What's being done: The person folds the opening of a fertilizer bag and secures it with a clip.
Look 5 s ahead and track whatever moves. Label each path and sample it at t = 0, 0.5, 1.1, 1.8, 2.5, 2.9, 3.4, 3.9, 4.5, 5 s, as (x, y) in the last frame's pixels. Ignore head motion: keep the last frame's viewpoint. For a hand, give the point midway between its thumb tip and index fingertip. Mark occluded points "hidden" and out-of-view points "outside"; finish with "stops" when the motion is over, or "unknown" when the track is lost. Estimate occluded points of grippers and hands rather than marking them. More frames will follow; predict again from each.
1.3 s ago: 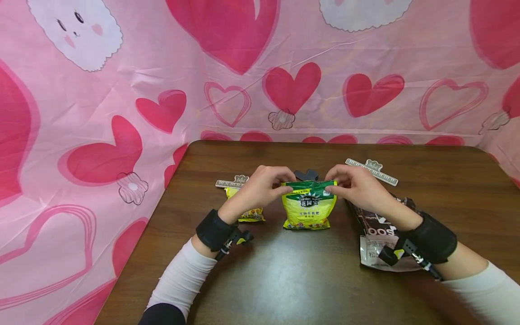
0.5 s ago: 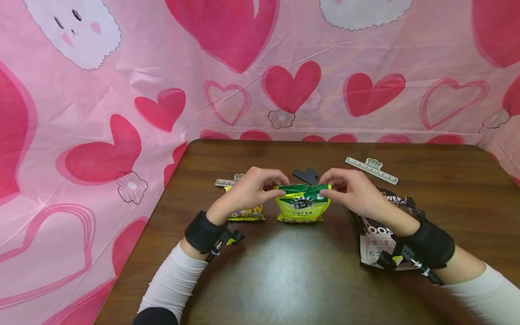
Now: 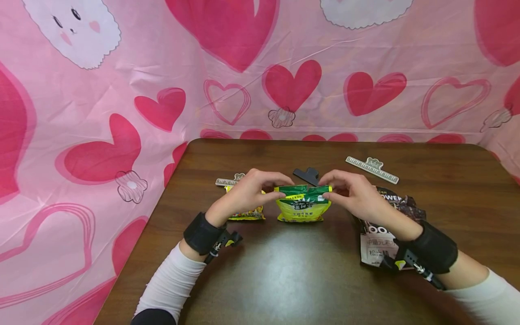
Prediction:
left hand: (286, 194) (286, 199) (285, 202) (284, 204) (284, 204) (284, 204) (285, 203) (293, 201) (299, 204) (300, 204)
right hand: (319, 192) (323, 197) (319, 202) (316, 203) (317, 206) (317, 207) (316, 207) (310, 202) (301, 203) (301, 202)

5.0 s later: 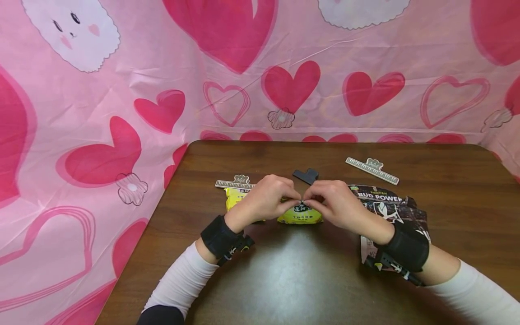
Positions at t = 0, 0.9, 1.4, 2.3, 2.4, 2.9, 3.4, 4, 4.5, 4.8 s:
left hand: (299, 205) (296, 203) (291, 203) (290, 203) (289, 203) (282, 202) (279, 203) (278, 205) (278, 201) (277, 200)
right hand: (300, 203) (304, 203) (310, 204) (312, 204) (314, 205) (319, 205) (320, 205) (320, 207) (318, 202) (320, 197)

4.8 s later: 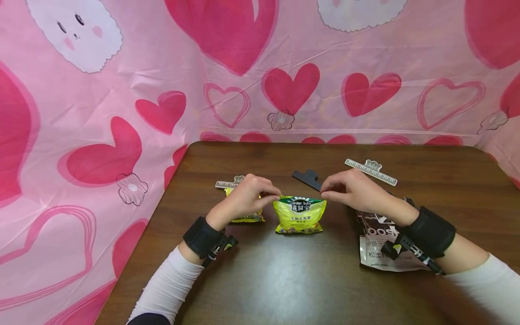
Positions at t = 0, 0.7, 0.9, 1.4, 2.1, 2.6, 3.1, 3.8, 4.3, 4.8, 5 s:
black bag clip: (309, 180) (309, 180) (309, 180) (308, 180) (311, 178) (310, 171) (306, 176) (308, 187) (307, 194) (302, 199) (301, 199)
right hand: (319, 197) (312, 175) (310, 174) (309, 176) (312, 172) (310, 166) (308, 173) (310, 183) (309, 188) (303, 192) (302, 193)

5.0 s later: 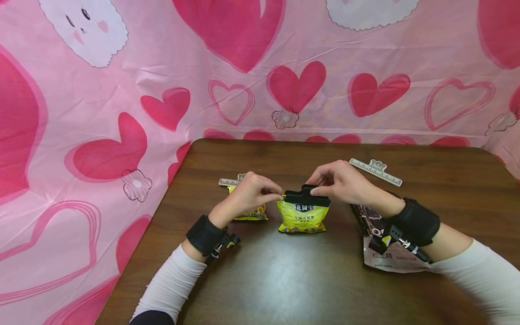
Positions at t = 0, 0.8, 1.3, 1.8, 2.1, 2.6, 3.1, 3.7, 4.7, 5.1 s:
black bag clip: (307, 197) (305, 197) (306, 197) (306, 197) (306, 198) (306, 197) (305, 196) (304, 193) (301, 188) (301, 189)
left hand: (280, 199) (280, 198) (280, 198) (280, 199) (280, 199) (280, 198) (281, 198) (284, 193) stops

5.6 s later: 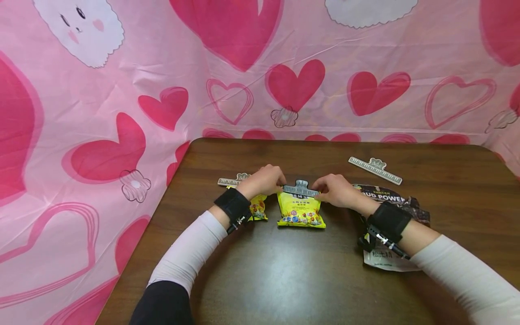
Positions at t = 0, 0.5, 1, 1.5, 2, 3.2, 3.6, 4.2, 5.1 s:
black and white Bud Power fertilizer bag: (392, 230) (392, 230) (392, 230) (392, 230) (394, 228) (397, 228) (390, 217) (377, 195) (377, 189)
left hand: (282, 189) (285, 182) (320, 176) (347, 186) (351, 192) (353, 195) (348, 183) (338, 162) (336, 163)
right hand: (311, 195) (319, 191) (345, 183) (394, 186) (425, 201) (424, 215) (419, 205) (411, 187) (413, 187)

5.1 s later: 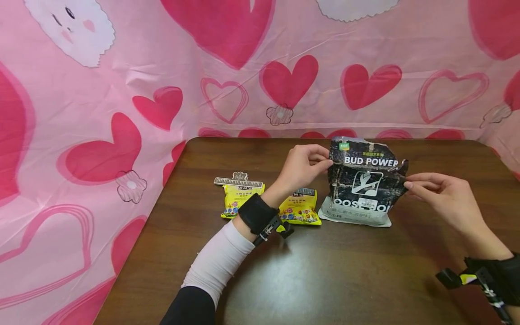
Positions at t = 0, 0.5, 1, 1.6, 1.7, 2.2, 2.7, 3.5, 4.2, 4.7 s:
black and white Bud Power fertilizer bag: (363, 185) (363, 184) (363, 183) (364, 185) (364, 185) (363, 186) (363, 189) (362, 192) stops
left hand: (330, 160) (330, 159) (334, 149) (341, 167) (341, 167) (339, 170) (339, 174) (335, 178) (341, 176) (352, 179)
right hand: (408, 183) (407, 183) (407, 183) (391, 177) (388, 179) (380, 181) (379, 183) (379, 183) (377, 185) (367, 183)

